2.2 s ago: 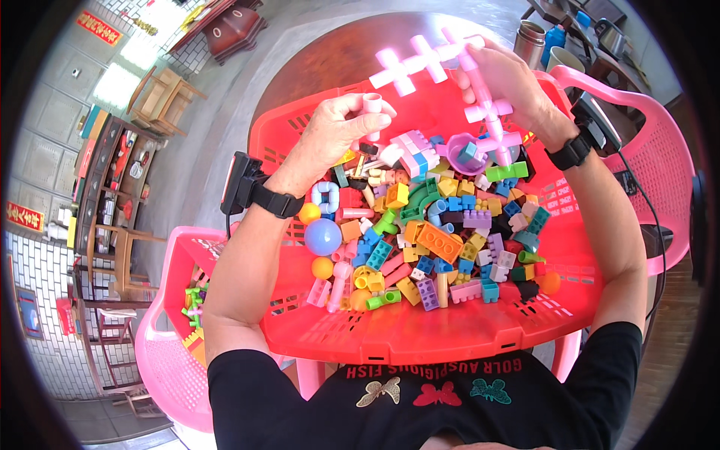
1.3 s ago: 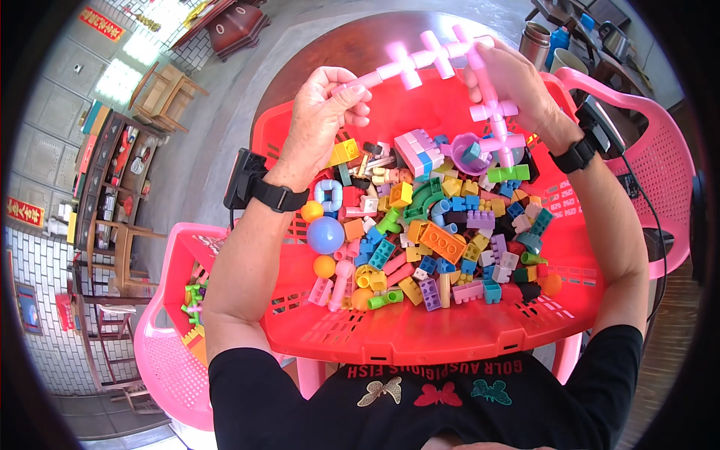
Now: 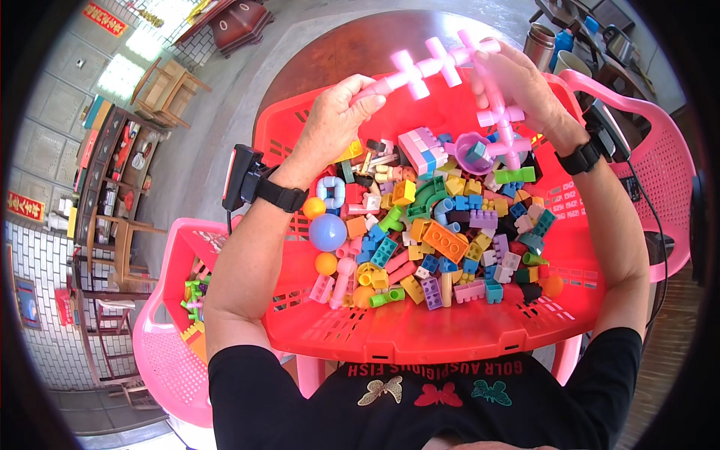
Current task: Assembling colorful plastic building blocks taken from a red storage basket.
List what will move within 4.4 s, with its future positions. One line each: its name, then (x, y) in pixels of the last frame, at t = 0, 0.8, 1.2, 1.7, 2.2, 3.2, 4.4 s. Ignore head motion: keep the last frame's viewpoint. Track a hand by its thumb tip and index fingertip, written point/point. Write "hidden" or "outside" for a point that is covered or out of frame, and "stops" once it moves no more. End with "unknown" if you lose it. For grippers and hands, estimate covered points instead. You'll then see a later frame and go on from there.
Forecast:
pink cross-pipe assembly: (477, 67) (469, 71) (462, 55) (461, 25) (494, 92) (463, 64) (423, 137)
pink straight tube: (372, 91) (369, 89) (373, 82) (340, 61) (343, 71) (348, 90) (400, 210)
green T-shaped pipe connector: (390, 219) (390, 219) (390, 219) (390, 219) (390, 219) (398, 187) (363, 76)
left hand: (382, 99)/(381, 96) (388, 95)/(376, 86) (385, 89)/(385, 93) (290, 53)/(368, 66) (373, 182)/(376, 179) (393, 186)/(389, 173) (364, 81)/(364, 73)
right hand: (483, 50)/(472, 61) (468, 61)/(460, 73) (487, 32)/(458, 50) (479, 55)/(472, 59) (477, 55)/(470, 59) (470, 69)/(462, 72) (455, 143)/(450, 131)

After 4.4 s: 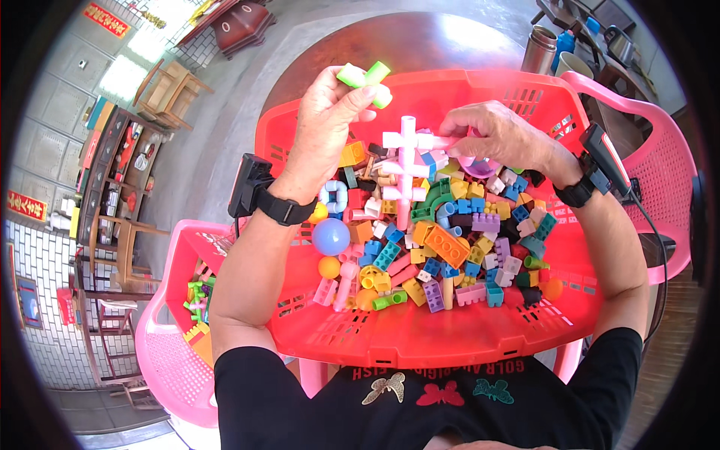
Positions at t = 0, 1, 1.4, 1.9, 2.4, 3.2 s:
pink cross-pipe assembly: (425, 142) (425, 148) (425, 151) (426, 150) (423, 150) (427, 159)
green T-shaped pipe connector: (367, 82) (397, 100) (392, 107) (387, 97) (394, 105) (411, 113)
left hand: (367, 86)/(367, 78) (391, 109)/(395, 85) (387, 110)/(393, 94) (382, 102)/(380, 92) (390, 107)/(395, 104) (416, 135)/(417, 130)
right hand: (458, 147)/(452, 136) (456, 157)/(453, 142) (455, 160)/(452, 144) (454, 161)/(453, 145) (455, 160)/(453, 144) (460, 173)/(462, 153)

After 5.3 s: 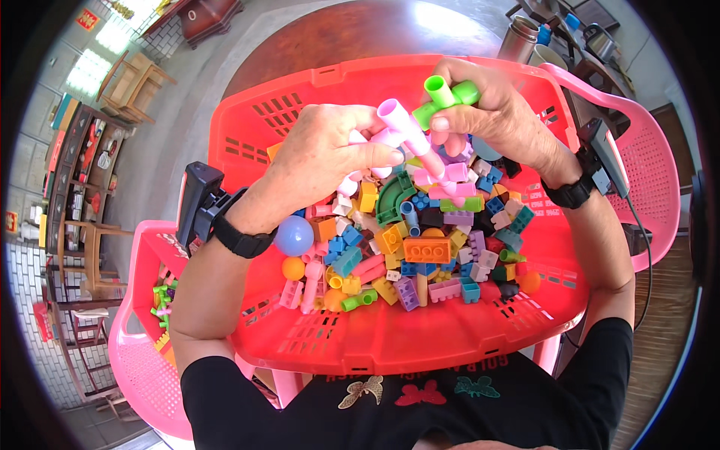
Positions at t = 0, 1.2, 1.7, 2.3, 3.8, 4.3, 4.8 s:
pink cross-pipe assembly: (409, 141) (398, 121) (397, 115) (379, 81) (377, 55) (362, 67) (371, 81)
pink straight tube: hidden hidden hidden (298, 159) (314, 151) (319, 164) (316, 172)
green T-shaped pipe connector: (444, 100) (420, 85) (417, 79) (388, 39) (358, 34) (338, 28) (353, 39)
left hand: (396, 154)/(392, 143) (381, 125)/(378, 119) (373, 123)/(372, 117) (352, 64)/(368, 82) (332, 71)/(346, 69) (315, 61)/(333, 74) (331, 71)/(338, 77)
right hand: (432, 119)/(438, 105) (436, 405)/(427, 399) (434, 399)/(422, 396) (462, 149)/(447, 116) (435, 81)/(428, 80) (440, 55)/(425, 75) (437, 91)/(431, 97)

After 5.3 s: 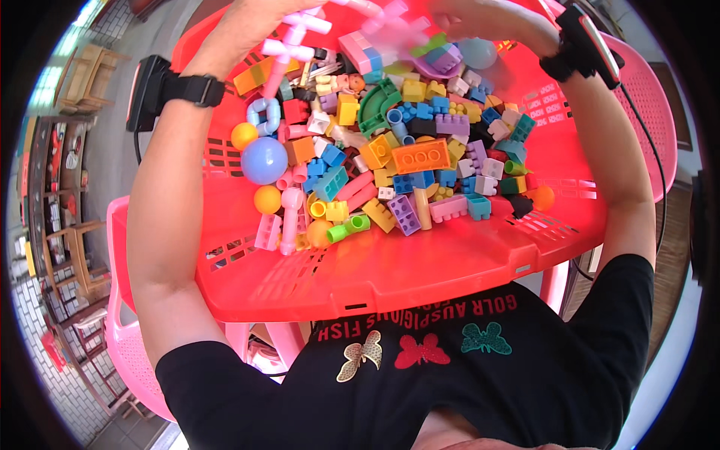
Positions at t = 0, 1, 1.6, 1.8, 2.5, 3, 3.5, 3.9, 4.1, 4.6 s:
pink cross-pipe assembly: (321, 13) (339, 11) outside outside outside (356, 1) outside outside outside outside
pink straight tube: (273, 80) (291, 90) (306, 88) (331, 80) (325, 95) (315, 92) (308, 86) (298, 78) (290, 74) (296, 75)
left hand: outside (337, 1)/outside outside outside (344, 0)/outside (346, 1)/outside (349, 2)/outside outside outside outside
right hand: (451, 39)/(451, 28) (502, 90)/(499, 86) outside outside outside outside outside outside outside outside

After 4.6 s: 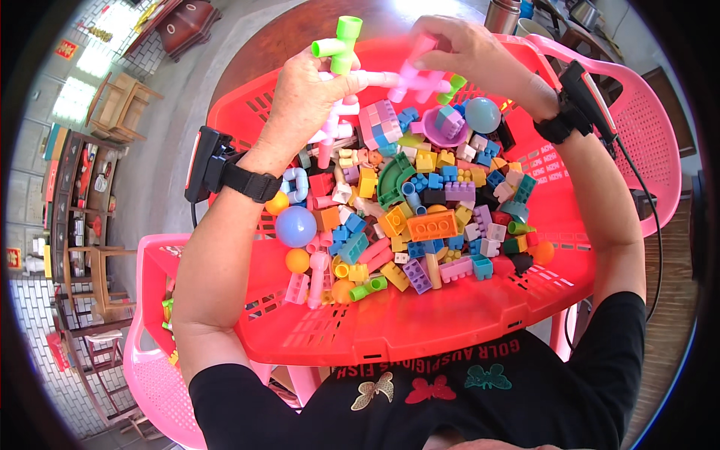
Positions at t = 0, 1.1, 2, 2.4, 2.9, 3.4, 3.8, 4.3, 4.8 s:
pink cross-pipe assembly: (377, 79) (360, 69) (173, 52) (79, 283) (163, 316) (174, 322) (191, 332) stops
pink straight tube: (324, 154) (328, 171) (306, 88) hidden hidden hidden hidden hidden hidden
green T-shaped pipe connector: (341, 45) (307, 32) (171, 48) (82, 234) (181, 277) hidden hidden hidden hidden
pink straight tube: (421, 49) (410, 35) hidden hidden hidden hidden hidden hidden hidden
left hand: (364, 77)/(356, 65) (341, 63)/(337, 56) (176, 40)/(211, 30) (82, 226)/(88, 228) (189, 288)/(176, 288) (175, 297)/(167, 290) (167, 235)/(154, 213) (453, 272)/(497, 261) (399, 202)/(431, 197)
right hand: (420, 57)/(425, 49) (427, 79)/(423, 62) (439, 45)/(444, 39) (444, 35)/(445, 33) (454, 33)/(446, 20) (452, 39)/(439, 31) (432, 42)/(441, 43) (426, 36)/(426, 33) (430, 38)/(407, 30)

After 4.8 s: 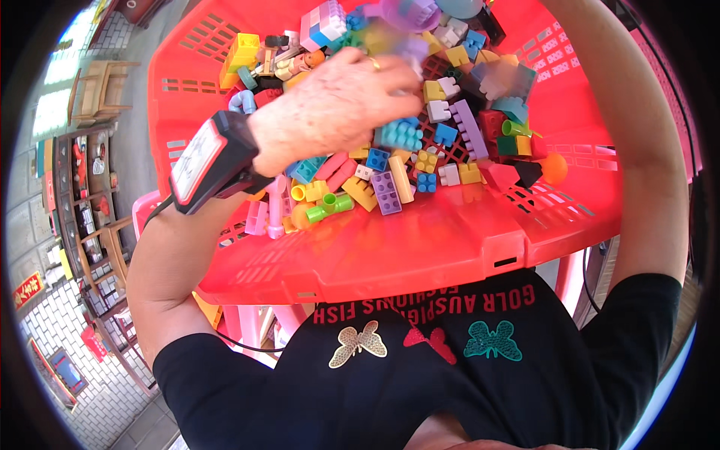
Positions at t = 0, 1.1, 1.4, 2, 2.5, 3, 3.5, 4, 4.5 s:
long lavender brick: (468, 128) (360, 38) (321, 32) outside outside outside outside outside outside
pink, lavender and blue block stack: (323, 26) (323, 26) (323, 26) (323, 26) (323, 26) (320, 20) (318, 16) outside outside
left hand: (364, 110)/(402, 101) (363, 37)/(366, 25) (322, 29)/(323, 8) outside outside (315, 12)/outside (302, 30)/(288, 13) outside outside

